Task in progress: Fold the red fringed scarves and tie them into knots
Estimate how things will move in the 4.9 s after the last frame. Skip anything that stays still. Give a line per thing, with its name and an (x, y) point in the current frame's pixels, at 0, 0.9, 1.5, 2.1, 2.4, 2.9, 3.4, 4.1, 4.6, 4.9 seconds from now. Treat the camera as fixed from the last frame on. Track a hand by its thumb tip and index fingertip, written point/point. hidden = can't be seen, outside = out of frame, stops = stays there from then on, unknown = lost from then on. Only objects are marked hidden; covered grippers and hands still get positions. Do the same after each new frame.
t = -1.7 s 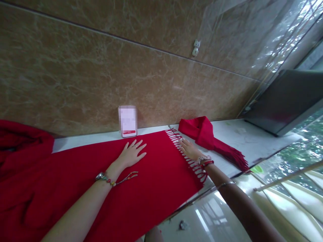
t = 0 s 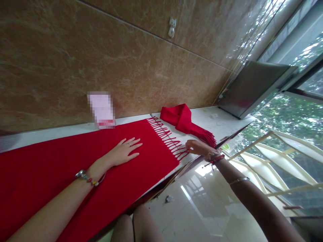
red fringed scarf: (86, 176) (86, 177) (85, 178) (74, 188) (76, 187) (81, 186) (78, 187) (64, 197) (68, 194) (77, 190)
right hand: (190, 149)/(187, 152) (179, 151)/(178, 154) (165, 144)/(160, 140) (134, 134)/(132, 125) (127, 125)/(126, 119) (124, 134)/(121, 128) (123, 132)/(123, 125) (111, 144)/(112, 135) (141, 142)/(139, 135) (144, 132)/(144, 125)

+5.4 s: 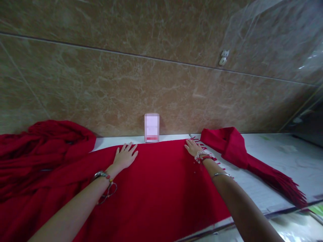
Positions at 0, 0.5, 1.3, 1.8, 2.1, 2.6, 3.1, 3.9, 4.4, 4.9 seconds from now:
red fringed scarf: (126, 192) (116, 195) (111, 194) (109, 195) (105, 196) (105, 197) (110, 196) (112, 197) (114, 196) (110, 197)
left hand: (135, 152)/(136, 146) (132, 176)/(133, 163) (116, 184)/(120, 170) (109, 195)/(116, 180) (88, 202)/(106, 183) (80, 218)/(90, 188) (75, 220)/(86, 195) (130, 183)/(134, 168) (126, 163)/(130, 156) unknown
right hand: (184, 146)/(183, 141) (144, 179)/(147, 163) (134, 193)/(140, 172) (189, 182)/(186, 171) (180, 176)/(179, 164) (116, 206)/(119, 185) (190, 176)/(188, 165) (193, 159)/(192, 152) (150, 168)/(148, 157) (147, 180)/(142, 169)

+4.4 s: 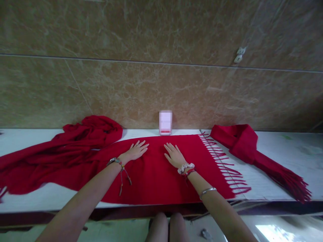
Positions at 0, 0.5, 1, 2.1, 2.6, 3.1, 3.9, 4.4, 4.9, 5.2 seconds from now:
red fringed scarf: (139, 171) (136, 170) (140, 171) (134, 171) (136, 169) (137, 170) (136, 178) (138, 178) (139, 162) (155, 165)
right hand: (164, 155)/(163, 146) (162, 163)/(158, 154) (180, 143)/(180, 138) (144, 169)/(143, 159) (173, 139)/(173, 137) (184, 134)/(184, 131) (220, 154)/(217, 154) (195, 165)/(192, 157) (195, 154)/(193, 149) (170, 170)/(167, 158)

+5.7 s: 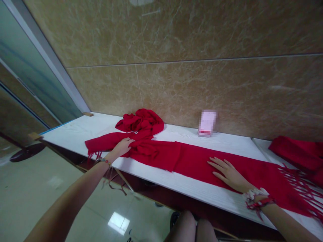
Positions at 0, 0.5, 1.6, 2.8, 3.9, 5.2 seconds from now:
red fringed scarf: (192, 161) (188, 157) (180, 156) stops
left hand: (129, 145)/(135, 140) (124, 132)/(125, 129) (171, 164)/(177, 156) (168, 158)/(179, 158) (163, 157)/(168, 159) (202, 173)/(210, 166)
right hand: (211, 172)/(206, 163) (218, 171)/(213, 162) (216, 179)/(208, 169) (226, 174)/(215, 168) (230, 175)/(219, 169) (245, 186)/(232, 181)

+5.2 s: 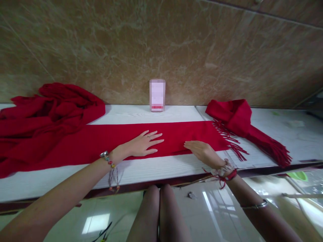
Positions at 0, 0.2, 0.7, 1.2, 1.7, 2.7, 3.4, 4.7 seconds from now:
red fringed scarf: (129, 140) (128, 140) (126, 141) (125, 141) (127, 141) (134, 139) (135, 141) (131, 141)
left hand: (156, 151)/(163, 141) (156, 151)/(164, 142) (168, 158)/(175, 144) (166, 157)/(174, 150) (183, 149)/(188, 141) unknown
right hand: (190, 149)/(181, 149) (190, 151)/(182, 152) (194, 149)/(185, 146) (195, 153)/(186, 152) (210, 149)/(199, 145) (224, 151)/(214, 150) (227, 142)/(218, 138) (195, 131)/(194, 125)

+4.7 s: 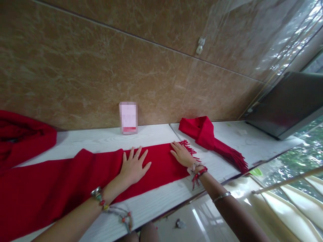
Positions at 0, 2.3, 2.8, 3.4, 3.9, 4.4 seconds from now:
right hand: (171, 151)/(170, 144) (190, 143)/(186, 142) (193, 148)/(188, 148) (191, 151)/(185, 150) (193, 154)/(187, 152) (193, 155)/(186, 153)

